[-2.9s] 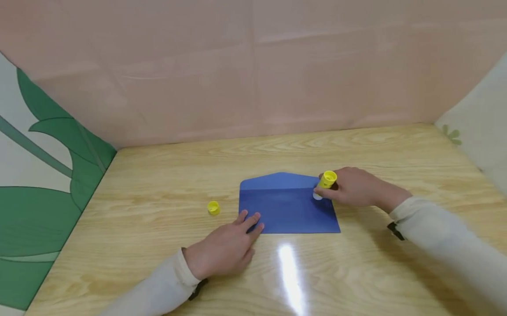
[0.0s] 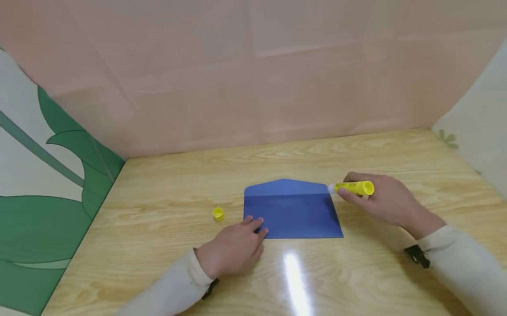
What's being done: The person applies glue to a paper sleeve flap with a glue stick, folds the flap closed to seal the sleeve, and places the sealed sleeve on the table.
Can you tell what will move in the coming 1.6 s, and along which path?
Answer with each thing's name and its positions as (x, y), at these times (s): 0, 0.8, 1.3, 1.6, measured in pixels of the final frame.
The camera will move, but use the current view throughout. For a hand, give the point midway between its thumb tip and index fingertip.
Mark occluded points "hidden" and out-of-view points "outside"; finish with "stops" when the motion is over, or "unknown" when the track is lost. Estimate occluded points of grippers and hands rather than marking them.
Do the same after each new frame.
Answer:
yellow glue stick: (351, 188) (326, 232) (324, 244) (324, 249)
left hand: (274, 238) (275, 237) (268, 205) (269, 200)
right hand: (351, 194) (336, 236) (331, 249) (331, 253)

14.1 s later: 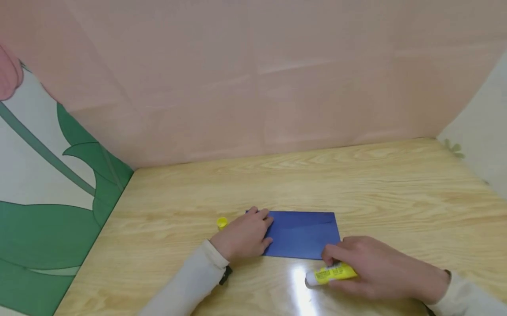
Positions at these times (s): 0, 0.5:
left hand: (283, 231) (303, 234)

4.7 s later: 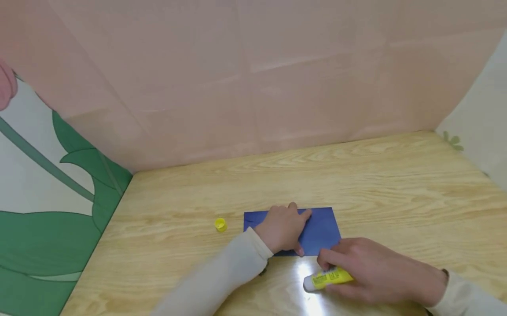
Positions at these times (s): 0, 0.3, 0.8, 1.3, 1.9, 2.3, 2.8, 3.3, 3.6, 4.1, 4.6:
blue paper envelope: (292, 232) (292, 232) (292, 232) (286, 208) (284, 202) stops
yellow glue stick: (330, 278) (330, 280) (331, 281) (330, 281) (329, 280) (327, 276) (321, 257) (321, 250) (320, 249) (304, 239) (294, 237)
left hand: (318, 234) (306, 242) (296, 264) (290, 238) (287, 230) (287, 231) (286, 234) (302, 243) (323, 254) (314, 243) (302, 242)
right hand: (336, 282) (335, 283) (337, 285) (336, 284) (335, 283) (332, 279) (330, 259) (330, 251) (330, 251) (316, 243) (314, 240)

